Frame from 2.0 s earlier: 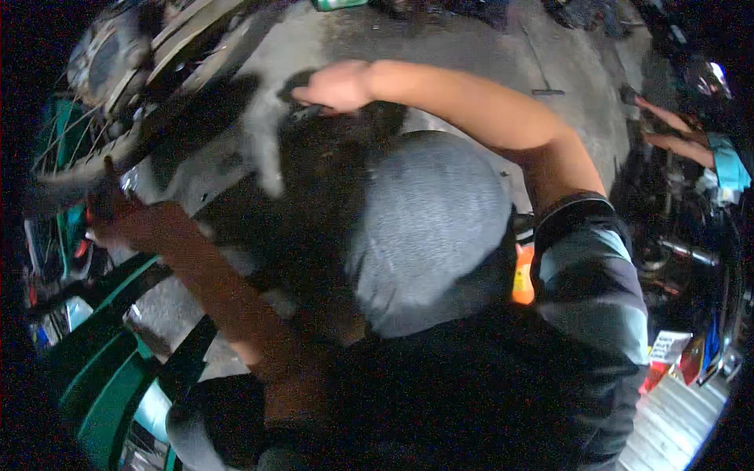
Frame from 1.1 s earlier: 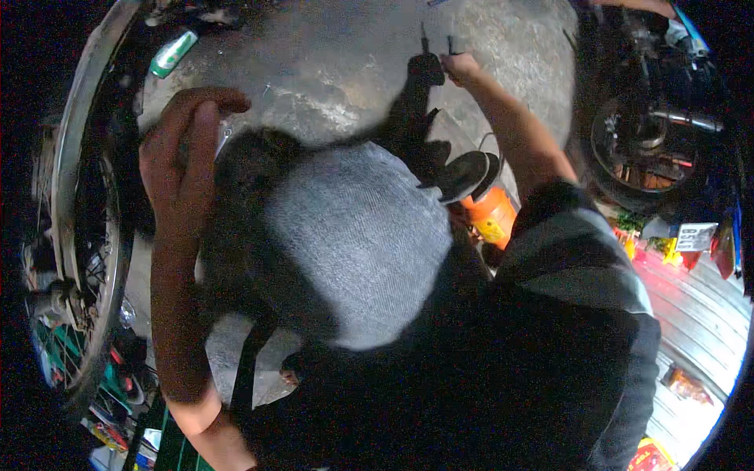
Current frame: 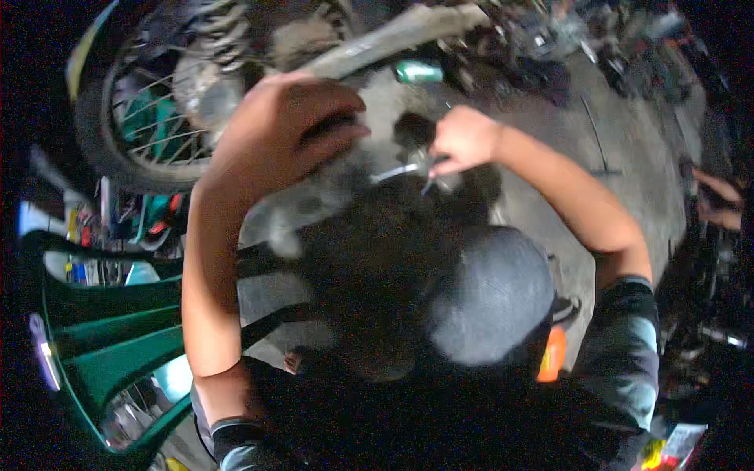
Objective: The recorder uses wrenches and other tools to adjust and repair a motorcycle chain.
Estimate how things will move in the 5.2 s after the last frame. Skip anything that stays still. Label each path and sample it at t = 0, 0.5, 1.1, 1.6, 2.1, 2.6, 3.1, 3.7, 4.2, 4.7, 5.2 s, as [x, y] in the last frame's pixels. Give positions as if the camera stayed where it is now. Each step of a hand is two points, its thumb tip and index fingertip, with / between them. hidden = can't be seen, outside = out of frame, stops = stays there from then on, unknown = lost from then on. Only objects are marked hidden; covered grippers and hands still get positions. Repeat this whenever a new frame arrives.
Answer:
black-handled screwdriver: [432, 177] [323, 106] outside hidden hidden hidden outside outside [303, 77] [284, 188] [236, 178]
left hand: [356, 132]/[345, 109] [115, 85]/[141, 85] [57, 178]/[82, 156] [65, 147]/[96, 122] [129, 97]/[157, 90] [164, 93]/[189, 89] [206, 83]/[219, 85] [221, 97]/[225, 99] [57, 147]/[99, 105] [61, 155]/[74, 136] [233, 209]/[243, 202]
right hand: [437, 175]/[450, 153] [336, 65]/[369, 41] unknown

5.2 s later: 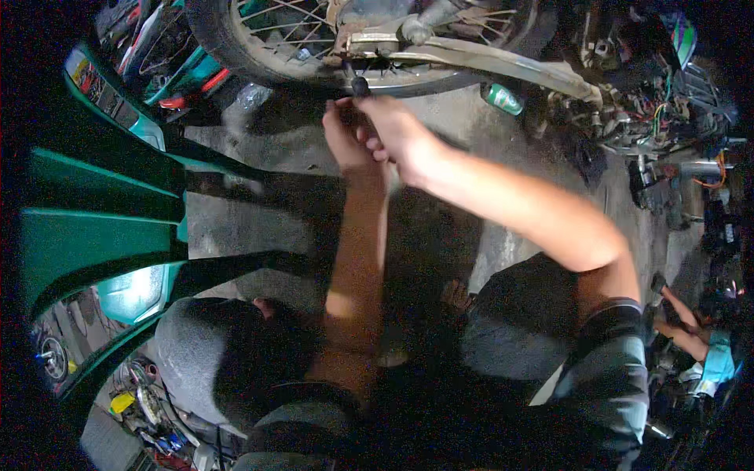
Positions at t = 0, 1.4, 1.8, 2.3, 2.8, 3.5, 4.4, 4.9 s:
black-handled screwdriver: [358, 85] [306, 74] [302, 69] [297, 64] [301, 52] [303, 67] [299, 76] [297, 55]
left hand: [332, 112]/[352, 112] [313, 81]/[305, 67] [309, 62]/[305, 51] [301, 70]/[286, 63] [296, 56]/[298, 38] [307, 71]/[297, 64] [308, 78]/[297, 75] [304, 57]/[302, 42]
right hand: [359, 106]/[357, 117] [401, 193]/[392, 175] [398, 186]/[393, 165] [410, 182]/[405, 164] stops

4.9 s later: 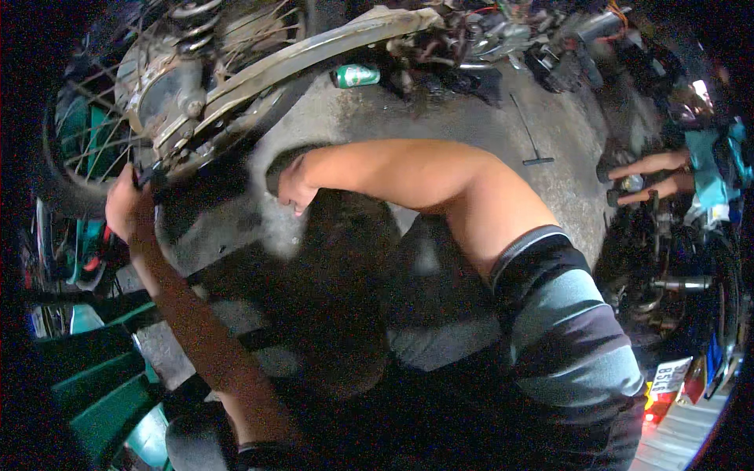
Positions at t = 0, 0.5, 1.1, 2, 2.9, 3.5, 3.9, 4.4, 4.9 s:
black-handled screwdriver: [141, 175] [160, 170] [160, 172] [157, 176] [161, 174] stops
left hand: [148, 173]/[138, 163] [165, 171]/[154, 174] [163, 176]/[153, 179] [166, 171]/[152, 178] stops
right hand: [303, 214]/[295, 199] [310, 211]/[295, 198] [306, 211]/[293, 198] [307, 200]/[296, 189] [315, 185]/[308, 183] [311, 197]/[300, 190] stops

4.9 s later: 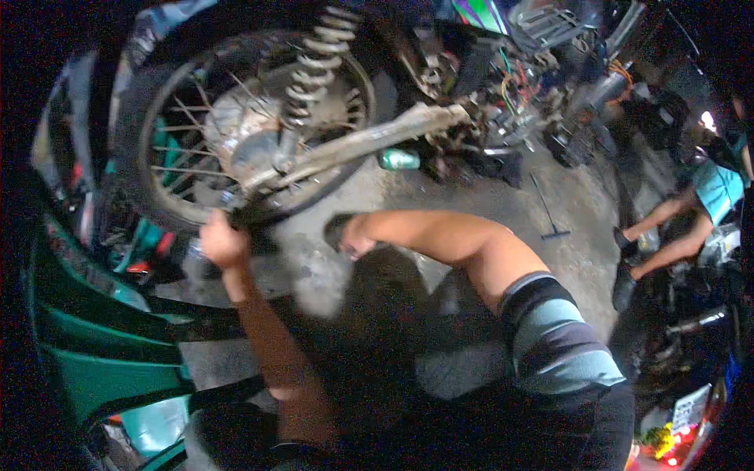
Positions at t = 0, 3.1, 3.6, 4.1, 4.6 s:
black-handled screwdriver: [237, 215] [268, 284] [281, 263] [291, 248] [299, 235]
left hand: [240, 213]/[223, 211] [278, 280]/[275, 263] [287, 333]/[281, 329] [330, 239]/[340, 248] [307, 237]/[303, 233]

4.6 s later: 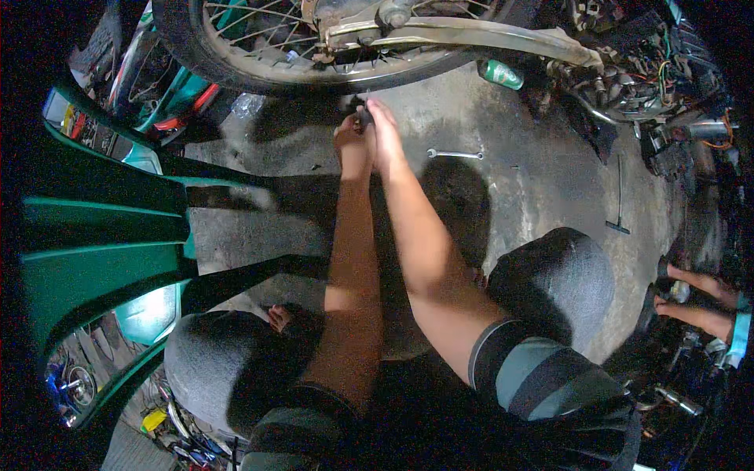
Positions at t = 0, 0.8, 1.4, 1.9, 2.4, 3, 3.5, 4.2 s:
black-handled screwdriver: [362, 115] [360, 85] [375, 61] [370, 64] [364, 63] [359, 67] [374, 64] [360, 72]
left hand: [371, 119]/[367, 114] [352, 111]/[349, 102] [341, 129]/[342, 123] [335, 132]/[339, 128] [337, 136]/[343, 133] [340, 139]/[345, 136] [339, 139]/[344, 136] [345, 145]/[349, 143]
right hand: [374, 103]/[367, 101] [357, 93]/[366, 83] [374, 58]/[381, 56] [371, 64]/[377, 59] [365, 65]/[369, 60] [358, 70]/[364, 63] [375, 63]/[380, 60] [360, 76]/[361, 66]

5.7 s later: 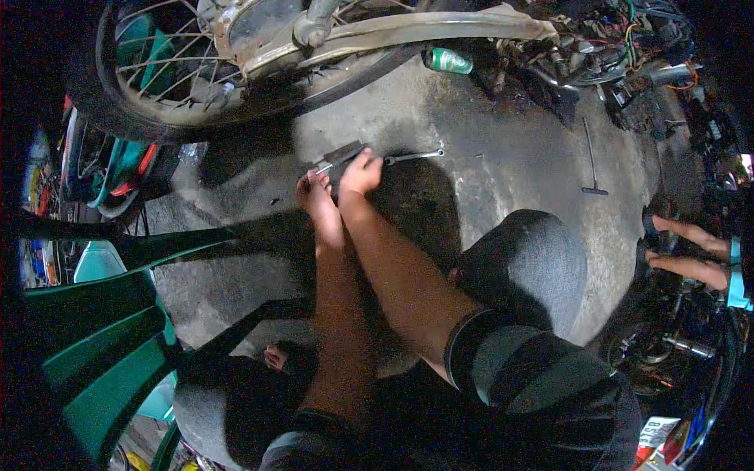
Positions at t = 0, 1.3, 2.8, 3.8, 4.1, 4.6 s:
black-handled screwdriver: [342, 157] [315, 152] [261, 210] stops
silver combination wrench: [415, 155] [358, 99] [338, 83] [314, 100] [315, 103] [307, 103]
left hand: [309, 170]/[316, 170] [327, 163]/[332, 164] [317, 125]/[317, 115] [320, 134]/[320, 128] [327, 141]/[322, 136] [306, 140]/[310, 135]
right hand: [369, 146]/[366, 155] [350, 124]/[356, 115] [361, 97]/[366, 93] [314, 102]/[317, 91] [315, 94]/[318, 84] [309, 87]/[312, 78]

